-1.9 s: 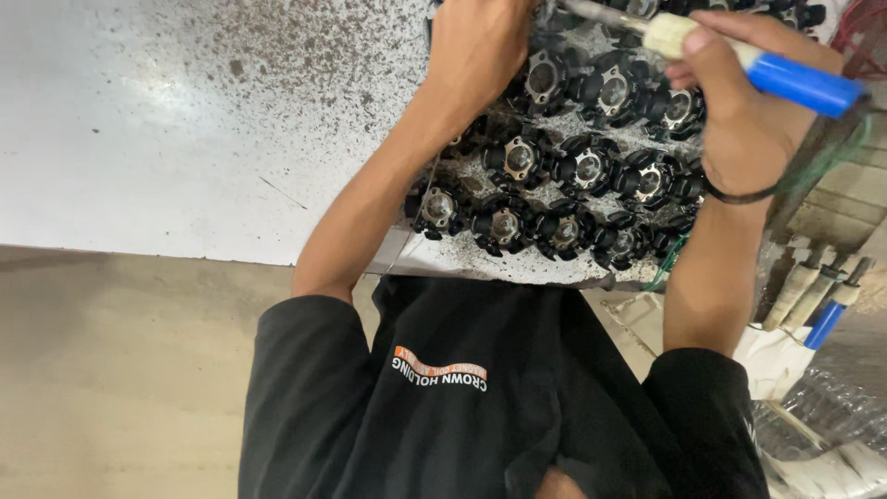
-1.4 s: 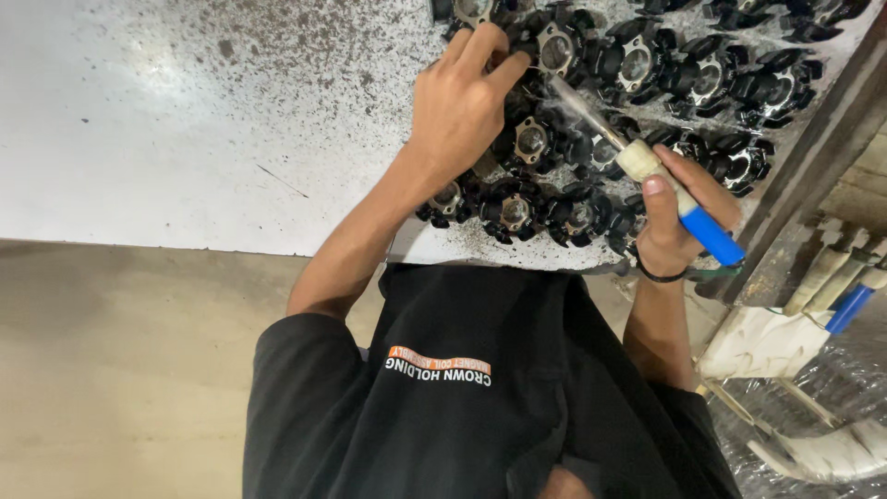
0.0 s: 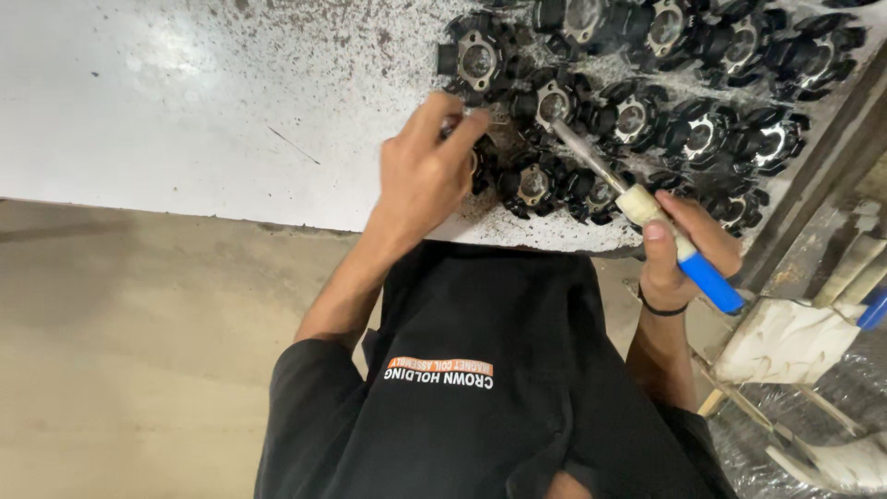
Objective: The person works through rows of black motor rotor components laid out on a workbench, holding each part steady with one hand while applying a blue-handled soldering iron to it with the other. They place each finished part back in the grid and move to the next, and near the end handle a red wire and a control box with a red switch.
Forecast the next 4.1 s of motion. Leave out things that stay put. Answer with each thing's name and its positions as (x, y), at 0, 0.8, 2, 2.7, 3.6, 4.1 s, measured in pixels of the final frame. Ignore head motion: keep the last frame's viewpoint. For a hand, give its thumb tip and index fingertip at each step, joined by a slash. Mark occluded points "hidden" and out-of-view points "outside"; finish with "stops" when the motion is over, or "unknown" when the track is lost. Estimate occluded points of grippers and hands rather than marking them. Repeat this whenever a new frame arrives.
blue-handled soldering iron: (649, 216) (627, 216) (605, 282) (589, 297) (603, 287) (544, 278)
thin solder wire: hidden (527, 115) (490, 177) (508, 201) hidden hidden
left hand: (456, 127)/(486, 104) (504, 126)/(515, 107) (453, 191)/(484, 163) (486, 211)/(499, 196) (474, 215)/(491, 196) (395, 202)/(414, 178)
right hand: (653, 217)/(669, 189) (632, 221)/(648, 192) (608, 293)/(617, 269) (591, 304)/(604, 284) (606, 288)/(622, 268) (544, 290)/(557, 264)

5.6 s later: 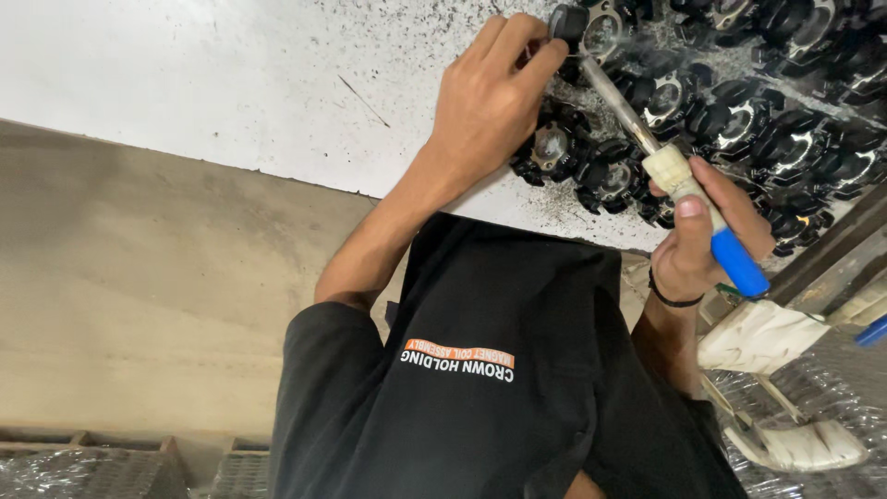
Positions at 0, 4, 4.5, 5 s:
blue-handled soldering iron: (676, 180) outside outside outside
right hand: (691, 202)/(704, 166) outside outside outside

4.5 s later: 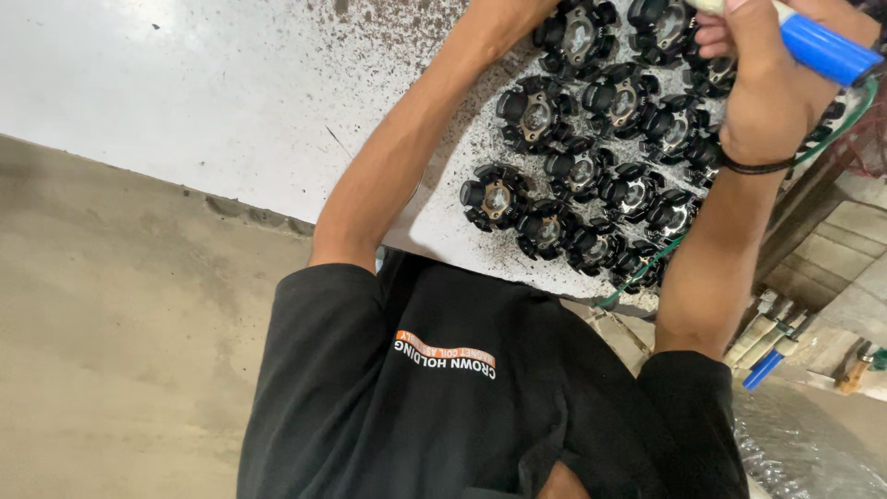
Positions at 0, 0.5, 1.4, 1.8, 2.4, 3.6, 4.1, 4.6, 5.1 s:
blue-handled soldering iron: (732, 6) (787, 305) (750, 350) (750, 350) (750, 350) hidden hidden hidden hidden
cream-handled soldering iron: (754, 333) (754, 333) (754, 333) (742, 344) (679, 373) (553, 274) stops
right hand: (748, 1)/outside (783, 318)/(810, 306) (707, 361)/(714, 356) (722, 346)/(736, 356) (663, 382)/(666, 368) (556, 286)/(553, 263) (548, 284)/(546, 262) (563, 287)/(565, 264) (559, 286)/(551, 261)

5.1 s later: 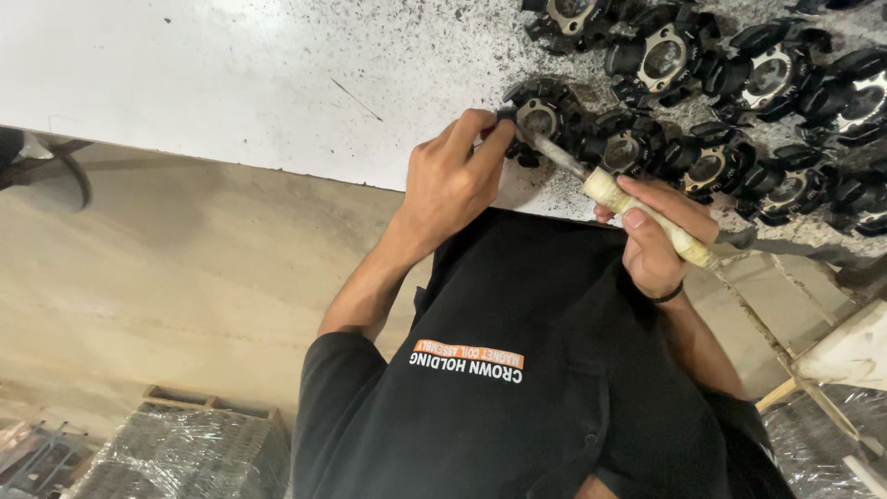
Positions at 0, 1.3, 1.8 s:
cream-handled soldering iron: (618, 200) (662, 93) (660, 89)
left hand: (491, 150)/(507, 126) (510, 8)/outside (521, 17)/outside
right hand: (635, 217)/(624, 184) (683, 109)/(674, 67) (684, 107)/(677, 67)

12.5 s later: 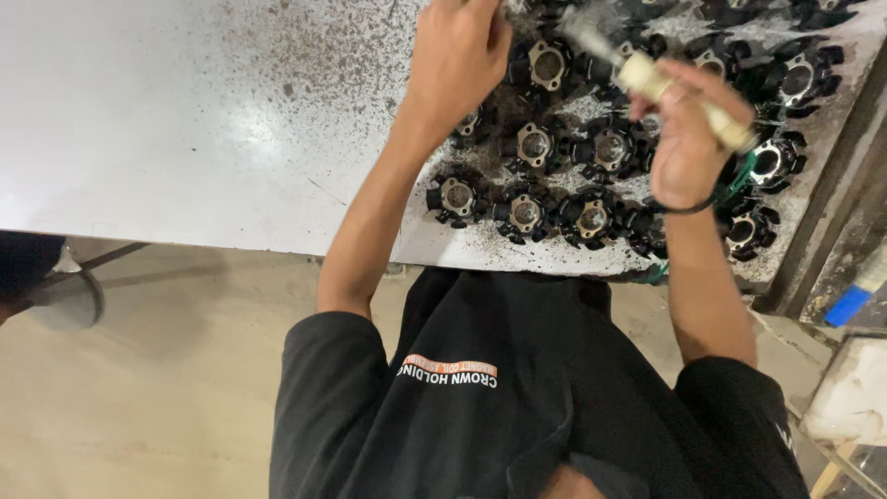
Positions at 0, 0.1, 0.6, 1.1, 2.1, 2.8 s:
cream-handled soldering iron: (657, 86) (633, 114) (633, 103) (634, 108) (613, 193) (609, 196)
left hand: (505, 36)/(508, 25) (507, 53)/(516, 39) (519, 79)/(524, 67) (516, 79)/(524, 69) (498, 141)/(507, 126) (506, 157)/(511, 148)
right hand: (674, 88)/(671, 66) (651, 115)/(645, 93) (648, 108)/(634, 89) (654, 111)/(641, 91) (631, 199)/(620, 178) (623, 204)/(612, 185)

